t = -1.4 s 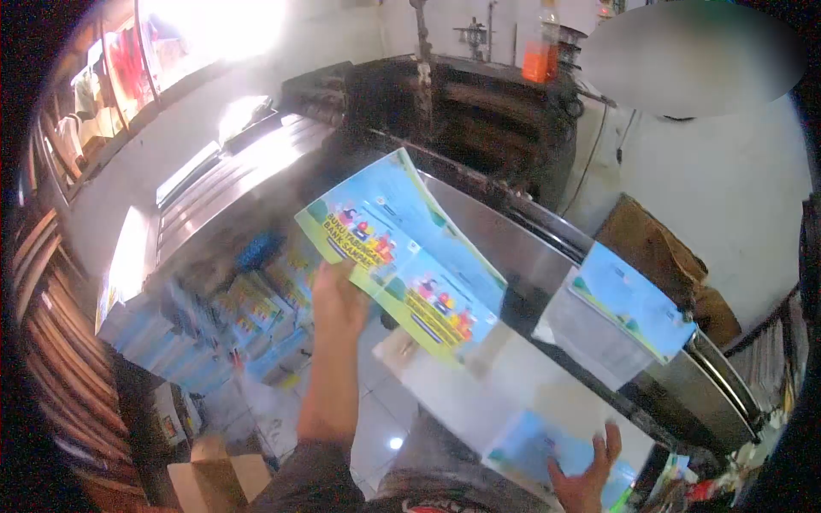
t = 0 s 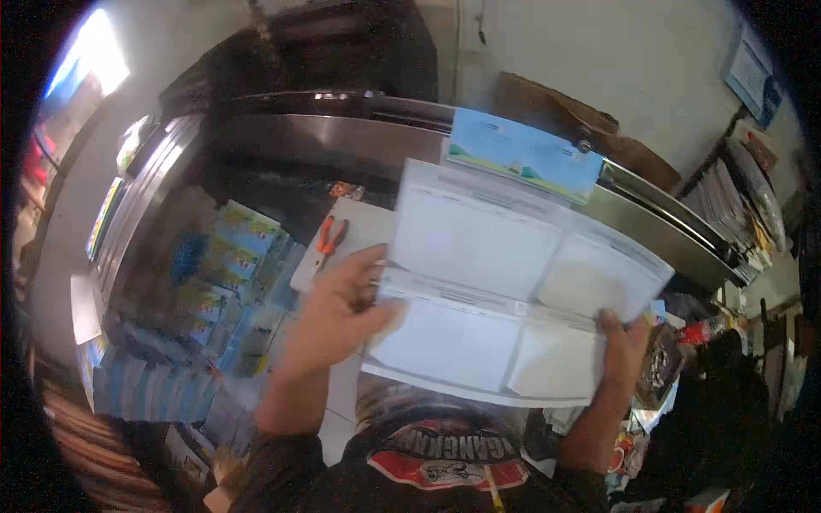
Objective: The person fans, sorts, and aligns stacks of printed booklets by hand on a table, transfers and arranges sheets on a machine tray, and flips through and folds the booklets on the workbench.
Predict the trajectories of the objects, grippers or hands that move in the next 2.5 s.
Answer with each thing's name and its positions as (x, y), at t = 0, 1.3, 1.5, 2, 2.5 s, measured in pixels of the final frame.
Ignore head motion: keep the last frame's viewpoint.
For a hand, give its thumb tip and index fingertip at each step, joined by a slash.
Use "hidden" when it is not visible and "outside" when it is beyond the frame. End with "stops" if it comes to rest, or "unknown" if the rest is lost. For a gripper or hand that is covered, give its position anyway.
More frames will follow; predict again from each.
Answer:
blue and yellow printed booklet: (513, 298) (642, 209) (629, 190) (643, 207) (636, 208)
left hand: (388, 297)/(384, 255) (605, 345)/(626, 315) (575, 336)/(592, 300) (375, 292)/(374, 279) (402, 275)/(399, 262)
right hand: (596, 311)/(607, 296) (646, 334)/(647, 258) (703, 233)/(704, 218) (687, 211)/(706, 208) (501, 389)/(510, 341)

